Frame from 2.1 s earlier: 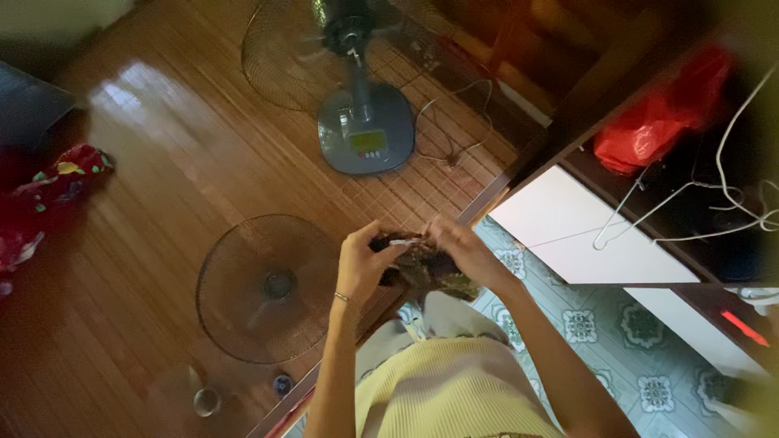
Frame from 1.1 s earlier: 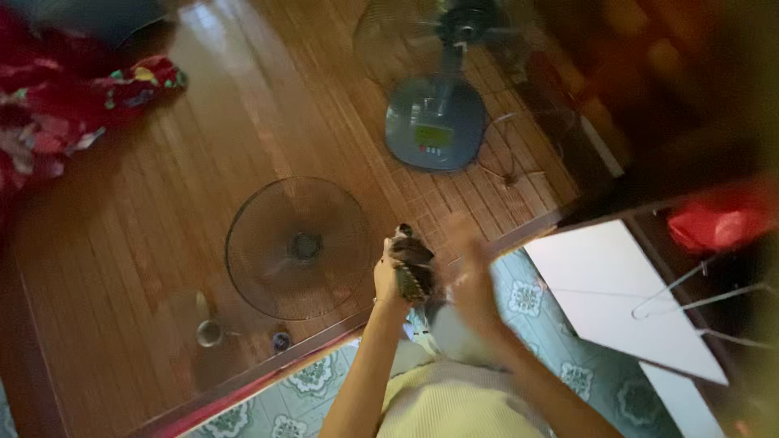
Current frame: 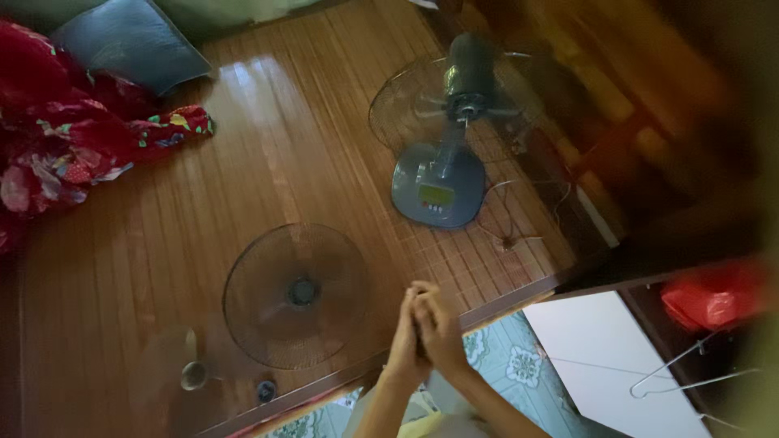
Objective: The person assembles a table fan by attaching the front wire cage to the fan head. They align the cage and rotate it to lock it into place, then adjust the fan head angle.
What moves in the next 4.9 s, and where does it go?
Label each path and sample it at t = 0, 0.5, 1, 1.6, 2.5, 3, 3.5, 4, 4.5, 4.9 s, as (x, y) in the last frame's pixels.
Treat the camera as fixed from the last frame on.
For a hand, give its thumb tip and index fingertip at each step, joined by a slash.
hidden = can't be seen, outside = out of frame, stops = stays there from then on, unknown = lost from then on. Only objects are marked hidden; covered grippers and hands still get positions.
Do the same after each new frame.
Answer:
dark patterned cloth: (419, 336) (410, 342) (415, 332) (422, 333) (160, 435) outside outside stops
clear plastic fan blade: (192, 375) (192, 375) (192, 375) (192, 375) (192, 375) (192, 375) (192, 375) (167, 412) outside (132, 389)
left hand: (405, 295)/(433, 294) (398, 296)/(421, 297) (399, 300)/(424, 299) (418, 325)/(418, 325) outside/(174, 430) outside (211, 411)/(181, 430) (201, 411)/(161, 408) (152, 428)/(109, 437) (161, 383)/(123, 393)
right hand: (416, 302)/(412, 296) (393, 329)/(390, 316) (415, 302)/(413, 299) (430, 304)/(431, 301) (402, 377)/(405, 375) (427, 397)/(428, 393) (397, 406)/(390, 402) (337, 371)/(345, 374) (327, 349)/(333, 350) (339, 341)/(341, 341)

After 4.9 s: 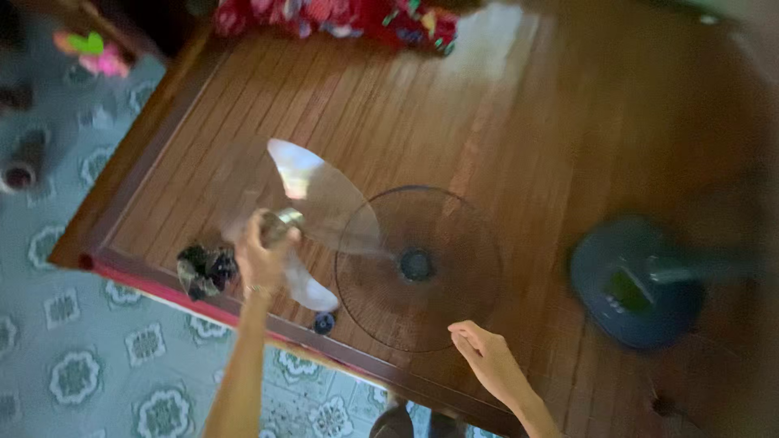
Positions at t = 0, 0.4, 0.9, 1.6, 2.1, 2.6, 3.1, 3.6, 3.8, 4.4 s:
clear plastic fan blade: (282, 225) (460, 325) (611, 418) outside outside outside (773, 368) (757, 353) (762, 350) (762, 348)
blue-gray table fan with rear cage: (688, 268) (688, 268) (688, 268) (688, 268) (688, 268) (688, 268) (688, 268) (688, 268) (719, 264) outside
left hand: (297, 233)/(265, 214) (429, 304)/(426, 272) (563, 358)/(593, 381) (605, 405)/(619, 413) (607, 382)/(605, 362) (654, 299)/(652, 280) (619, 265)/(625, 249) outside outside outside
right hand: (455, 334)/(449, 331) (517, 359)/(510, 345) (600, 399)/(603, 375) outside/(652, 423) outside (701, 414)/outside (710, 341)/(722, 352) (701, 336)/(732, 346) (700, 328)/(730, 337) (702, 329)/(728, 335)

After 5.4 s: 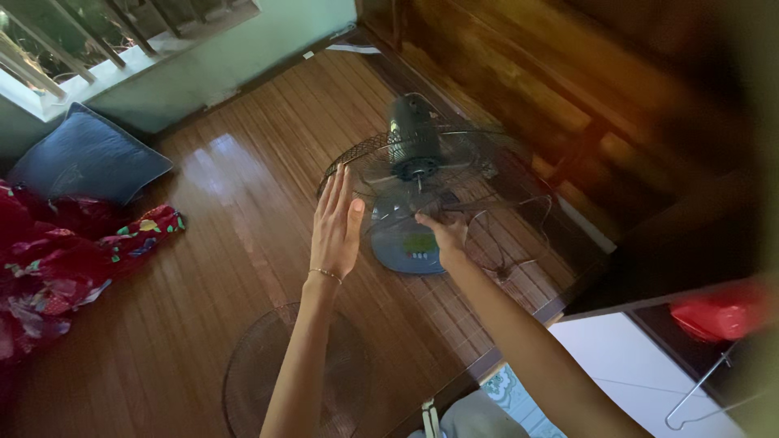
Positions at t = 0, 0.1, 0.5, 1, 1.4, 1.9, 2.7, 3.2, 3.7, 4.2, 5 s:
clear plastic fan blade: (432, 208) (432, 207) (433, 209) (428, 210) (429, 204) (426, 190) (420, 190) (418, 196) (420, 213) stops
left hand: (357, 201)/(344, 167) (357, 201)/(345, 168) (357, 202)/(345, 168) (357, 203)/(346, 168) (357, 202)/(347, 168) (357, 201)/(345, 168) (359, 183)/(346, 159) stops
right hand: (417, 217)/(444, 210) (420, 214)/(449, 202) (429, 220)/(434, 211) (419, 222)/(431, 208) (417, 214)/(457, 208) (416, 198)/(447, 204) (420, 193)/(418, 193) (424, 207)/(423, 211) (422, 235)/(418, 230) (430, 227)/(424, 219) (437, 227)/(432, 226)

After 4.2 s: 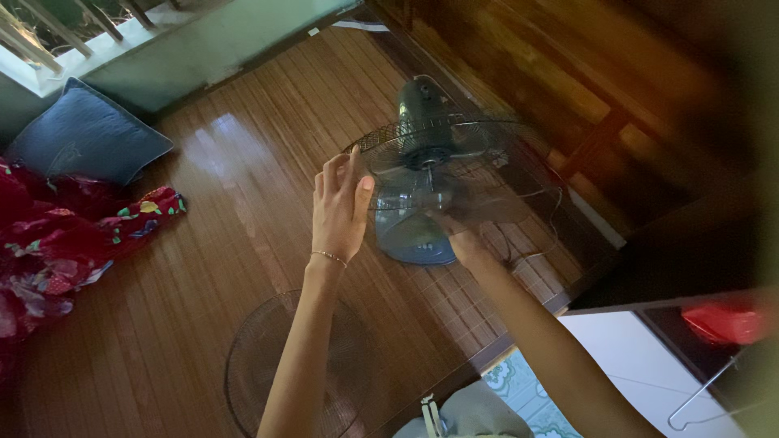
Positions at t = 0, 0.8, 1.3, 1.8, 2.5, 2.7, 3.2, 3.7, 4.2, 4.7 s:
clear plastic fan blade: (431, 201) (433, 203) (432, 197) (431, 187) (430, 176) (429, 175) (427, 177) stops
right hand: (438, 218)/(432, 210) (445, 217)/(440, 217) (434, 206)/(437, 200) (431, 197)/(436, 193) (428, 187)/(434, 186) (430, 188)/(435, 183) (427, 187)/(435, 192) (421, 193)/(434, 197) (427, 190)/(430, 193) (430, 192)/(431, 197)

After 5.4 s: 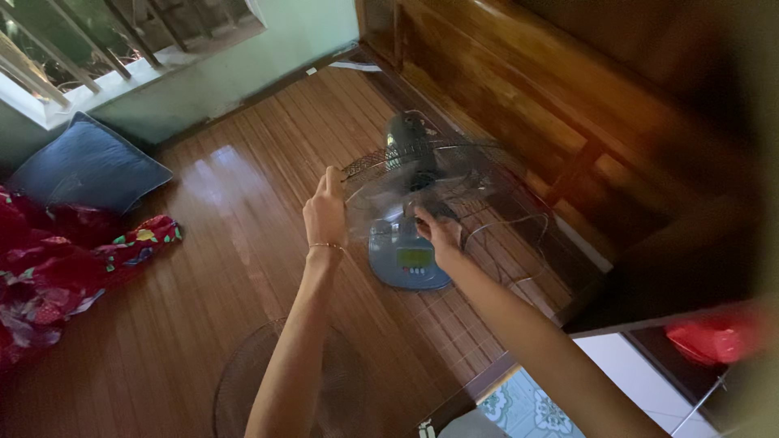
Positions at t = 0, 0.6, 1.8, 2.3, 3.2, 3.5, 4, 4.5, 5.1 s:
right hand: (418, 211)/(421, 219) (418, 229)/(445, 222) (433, 224)/(438, 227) (427, 213)/(439, 212) (433, 208)/(409, 218) (420, 219)/(420, 217) (426, 211)/(427, 211) (420, 214)/(423, 213) (415, 215)/(421, 216)

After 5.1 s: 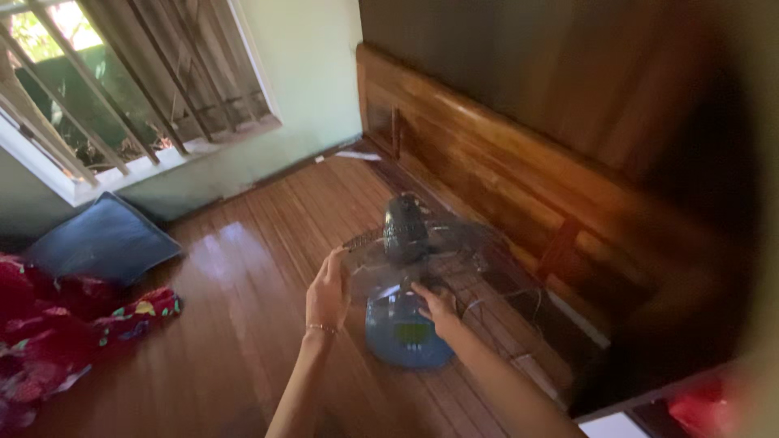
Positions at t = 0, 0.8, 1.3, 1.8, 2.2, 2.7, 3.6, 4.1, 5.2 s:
clear plastic fan blade: (415, 275) (418, 275) (422, 274) (421, 270) (418, 275) (412, 278) (401, 298) (414, 274) (412, 280)
left hand: (344, 269)/(342, 250) (344, 262)/(360, 230) (347, 269)/(362, 232) (359, 268)/(360, 226) (360, 269)/(357, 233) outside outside outside (403, 298)/(414, 302)
right hand: (414, 287)/(419, 289) (411, 285)/(429, 291) (410, 285)/(450, 274) (415, 278)/(443, 277) (431, 305)/(435, 309) (435, 303)/(434, 312) (438, 293)/(440, 303) (431, 297)/(434, 308) (442, 276)/(446, 265)

